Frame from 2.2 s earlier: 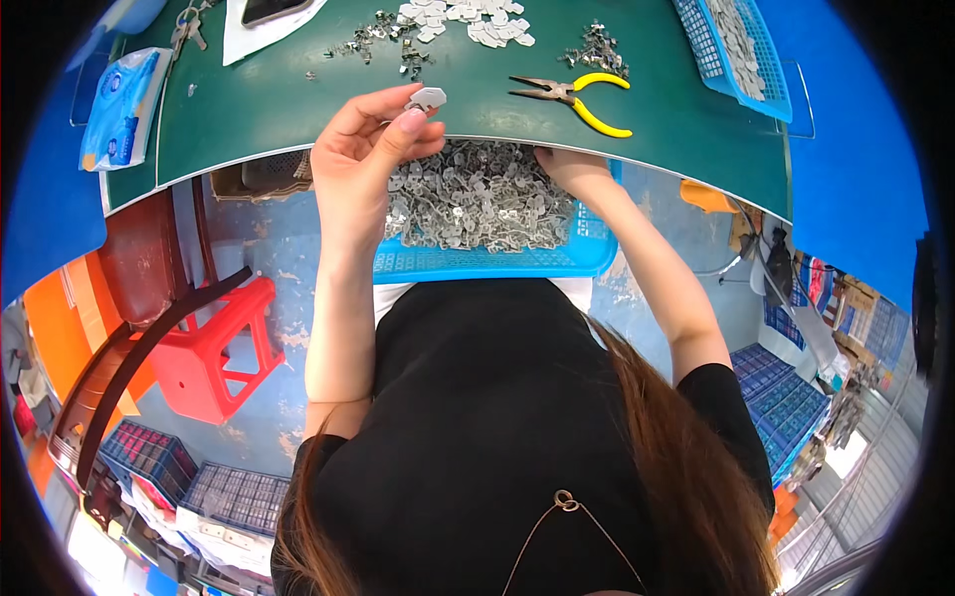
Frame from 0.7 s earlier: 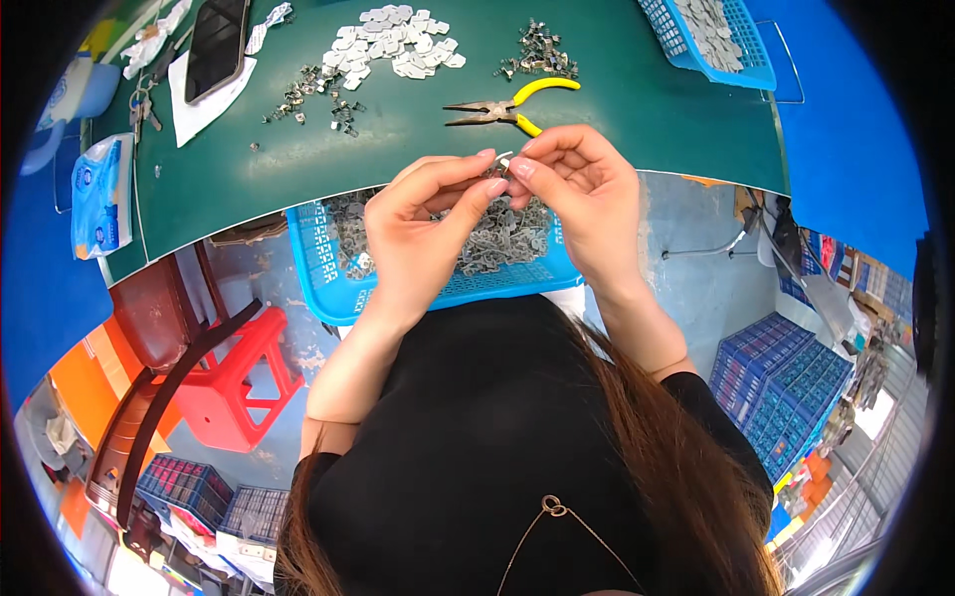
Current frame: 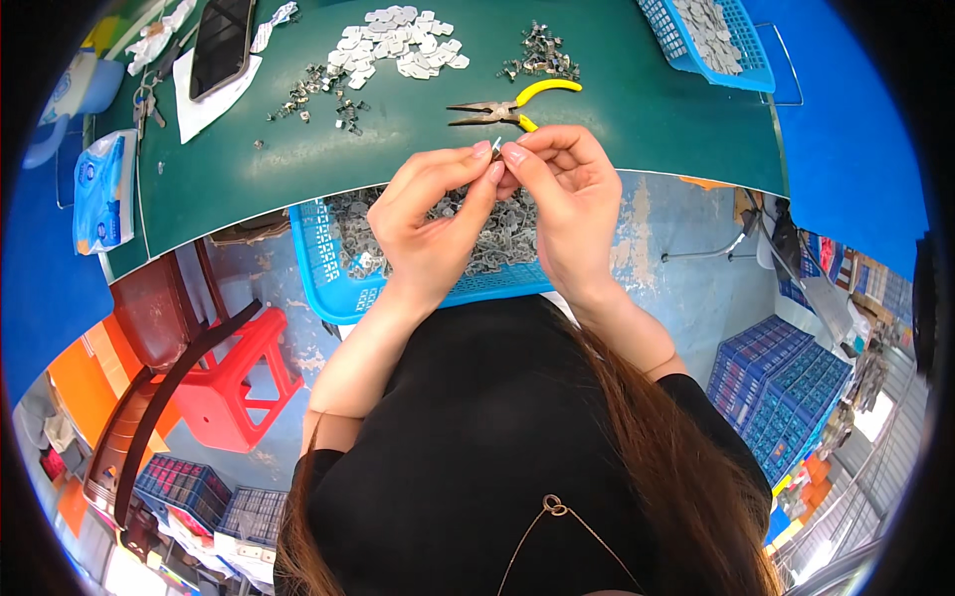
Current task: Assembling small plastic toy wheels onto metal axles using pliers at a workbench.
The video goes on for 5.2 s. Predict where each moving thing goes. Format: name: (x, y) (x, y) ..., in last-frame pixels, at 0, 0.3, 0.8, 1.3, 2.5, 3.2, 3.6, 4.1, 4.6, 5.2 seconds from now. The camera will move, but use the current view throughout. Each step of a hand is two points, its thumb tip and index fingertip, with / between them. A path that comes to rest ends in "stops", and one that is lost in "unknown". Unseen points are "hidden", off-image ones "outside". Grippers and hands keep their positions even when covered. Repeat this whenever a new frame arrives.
yellow-handled needle-nose pliers: (510, 112) (510, 112) (510, 112) (509, 118) (517, 158) (502, 178) (494, 190) (517, 199) (516, 201) (498, 116)
small flat silver plate: (497, 148) (494, 148) (462, 150) (422, 146) (423, 172) (427, 182) (429, 185) (432, 197) (434, 202) hidden
left hand: (490, 171)/(485, 154) (484, 172)/(480, 157) (453, 170)/(446, 156) (414, 163)/(407, 153) (415, 195)/(399, 175) (421, 195)/(415, 187) (421, 196)/(420, 186) (420, 206)/(416, 204) (431, 218)/(422, 208) (430, 83)/(413, 70)
right hand: (513, 151)/(519, 139) (515, 147)/(514, 138) (528, 125)/(553, 70) (534, 133)/(534, 86) (555, 178)/(533, 133) (560, 181)/(523, 137) (541, 189)/(521, 151) (557, 201)/(537, 162) (553, 205)/(538, 156) (511, 141)/(511, 94)

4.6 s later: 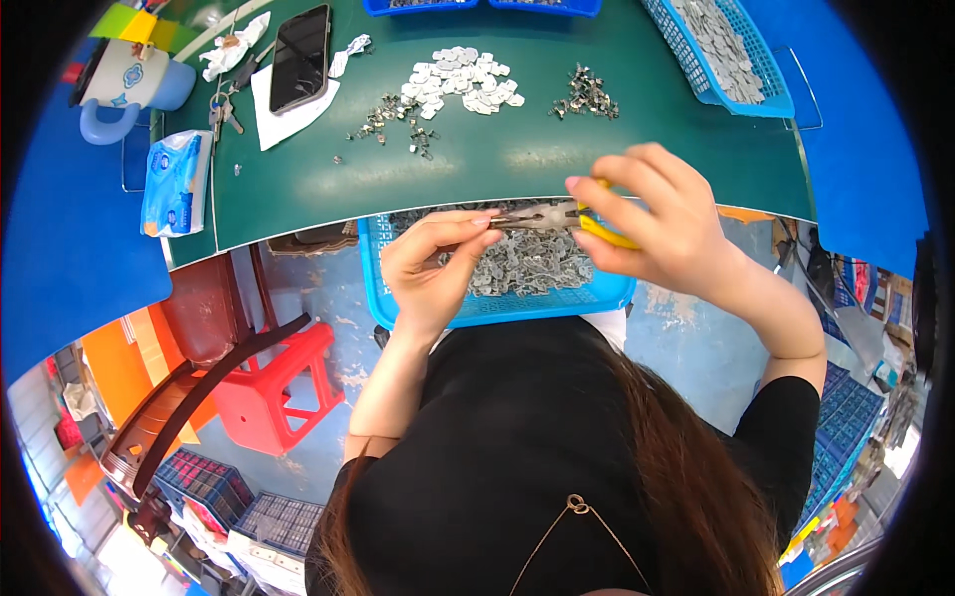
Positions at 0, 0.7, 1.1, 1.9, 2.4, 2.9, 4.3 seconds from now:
yellow-handled needle-nose pliers: (567, 218) (550, 149) stops
small flat silver plate: hidden hidden hidden (387, 177) (429, 163) (443, 165) (472, 164)
left hand: (492, 235)/(486, 226) (490, 119)/(476, 106) (479, 111)/(463, 101) (374, 188)/(372, 178) (417, 184)/(413, 165) (425, 182)/(425, 165) (466, 180)/(455, 163)
right hand: (597, 227)/(585, 182) (560, 173)/(560, 131) (559, 169)/(556, 129) (449, 139)/(445, 131) (440, 168)/(445, 156) (448, 171)/(449, 153) (564, 94)/(562, 80)

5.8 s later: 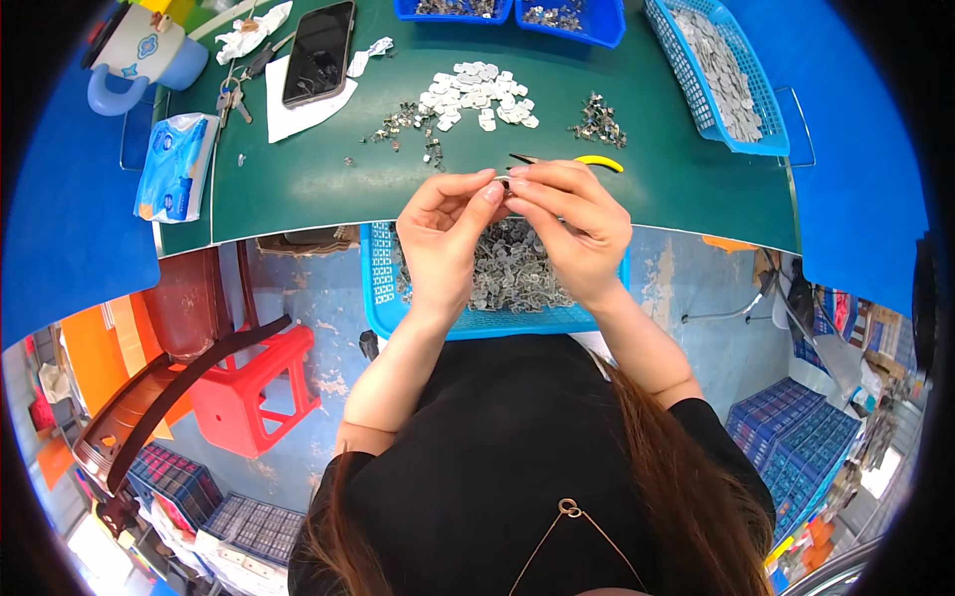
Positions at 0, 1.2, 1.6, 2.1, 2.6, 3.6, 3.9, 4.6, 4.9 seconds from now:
yellow-handled needle-nose pliers: (573, 165) (575, 219) (585, 223) (593, 225) (595, 223) (599, 178) (583, 171) stops
small flat silver plate: (501, 179) (492, 210) (501, 212) (498, 215) (504, 213) hidden hidden hidden hidden
small flat silver plate: hidden hidden hidden hidden hidden hidden (493, 163) (394, 197) (405, 176)
left hand: (489, 190)/(487, 174) (479, 218)/(474, 210) (482, 219)/(480, 214) (493, 225)/(488, 207) (492, 231)/(481, 218) (523, 198)/(511, 167) (513, 212)/(501, 179) (390, 201)/(385, 184) (398, 185)/(392, 170)
right hand: (521, 202)/(524, 177) (600, 233)/(590, 198) (601, 234)/(595, 201) (604, 241)/(602, 207) (602, 241)/(598, 195) (595, 198)/(599, 166) (581, 187)/(580, 155) (444, 171)/(444, 160) (453, 169)/(450, 150)

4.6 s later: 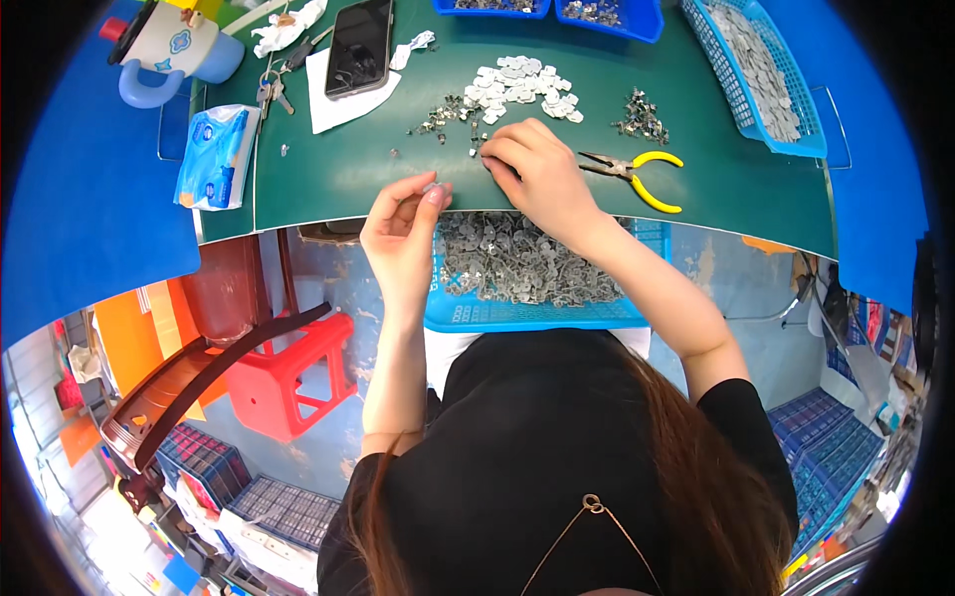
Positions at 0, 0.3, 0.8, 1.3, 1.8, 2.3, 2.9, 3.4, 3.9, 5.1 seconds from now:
small flat silver plate: (440, 188) (451, 168) (483, 167) (483, 164) (493, 166) (502, 169) (521, 166) (537, 161) (539, 164) (534, 174)
left hand: (436, 192)/(432, 175) (445, 177)/(438, 161) (476, 181)/(471, 154) (473, 177)/(471, 153) (481, 183)/(473, 152) (489, 184)/(481, 159) (510, 179)/(502, 155) (532, 182)/(521, 160) (534, 189)/(522, 168) (524, 188)/(516, 168)
right hand: (490, 163)/(489, 153) (499, 162)/(496, 143) (500, 173)/(495, 148) (501, 174)/(493, 148) (499, 177)/(489, 158) (608, 127)/(609, 110) (629, 93)/(625, 83) (560, 178)/(557, 162) (559, 177)/(556, 159) (627, 195)/(650, 157)

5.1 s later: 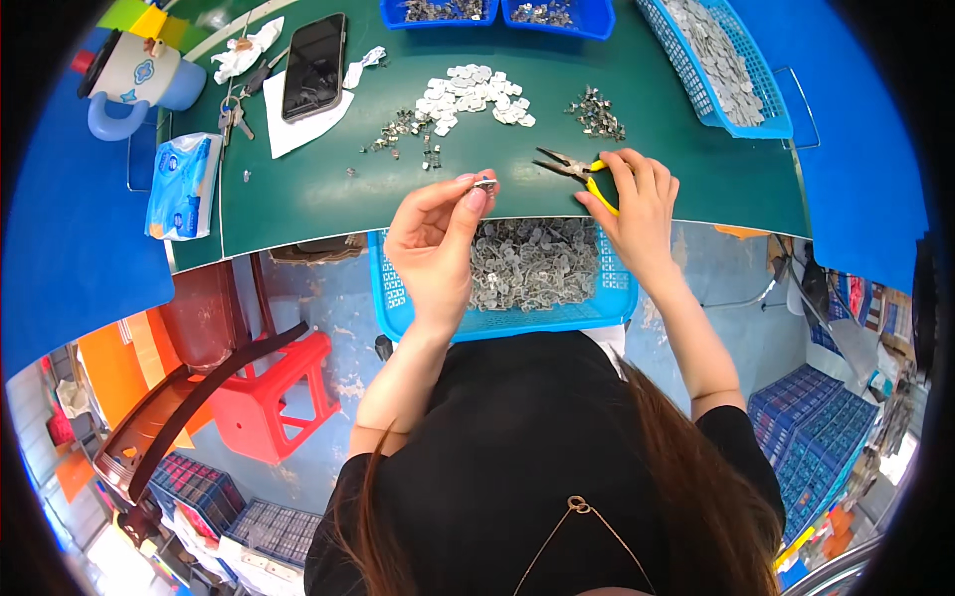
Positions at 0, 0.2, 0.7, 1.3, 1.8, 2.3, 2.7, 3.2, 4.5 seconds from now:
yellow-handled needle-nose pliers: (583, 173) (584, 179) (567, 202) (571, 209) (566, 213) (554, 231) (559, 247) (583, 179) (562, 175)
small flat silver plate: (485, 183) (482, 189) (485, 197) (484, 209) (487, 207) (484, 215) (484, 219) hidden hidden
left hand: (476, 198)/(467, 178) (471, 203)/(462, 187) (475, 211)/(468, 196) (484, 223)/(475, 203) (483, 226)/(469, 210) (483, 232)/(472, 217) (480, 232)/(476, 214) (522, 251)/(510, 219) (481, 153)/(491, 145)
right hand: (587, 195)/(607, 155) (588, 199)/(606, 164) (586, 211)/(583, 172) (592, 223)/(587, 187) (597, 218)/(585, 175) (593, 227)/(580, 190) (591, 236)/(581, 199) (595, 198)/(594, 165) (572, 169)/(572, 146)

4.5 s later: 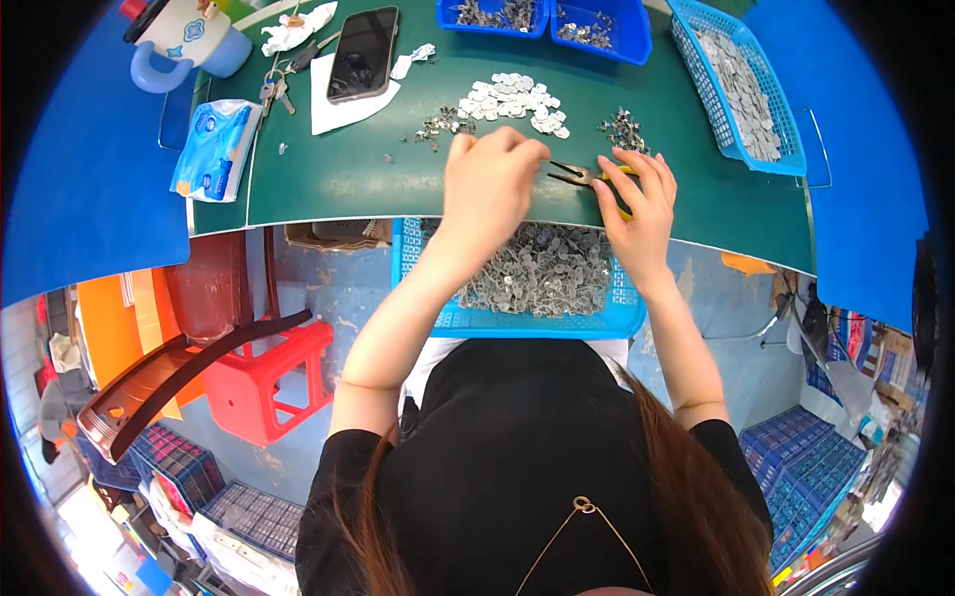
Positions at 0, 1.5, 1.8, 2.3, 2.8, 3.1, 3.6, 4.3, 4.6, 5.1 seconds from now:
small flat silver plate: hidden (443, 177) (461, 172) (499, 165) (515, 168) (531, 180) (535, 188) (540, 168) (549, 156) (547, 160)
left hand: (517, 157)/(528, 150) (438, 186)/(436, 175) (456, 182)/(456, 169) (485, 183)/(488, 160) (500, 188)/(503, 161) (517, 195)/(517, 169) (527, 200)/(523, 174) (535, 176)/(532, 152) (545, 168)/(539, 143) (549, 177)/(537, 150)
right hand: (600, 183)/(603, 161) (486, 178)/(493, 166) (498, 177)/(502, 172) (505, 187)/(503, 176) (519, 187)/(516, 173) (541, 206)/(526, 185) (608, 129)/(604, 123) (598, 107)/(588, 94) (589, 127)/(578, 115) (562, 168)/(569, 153)

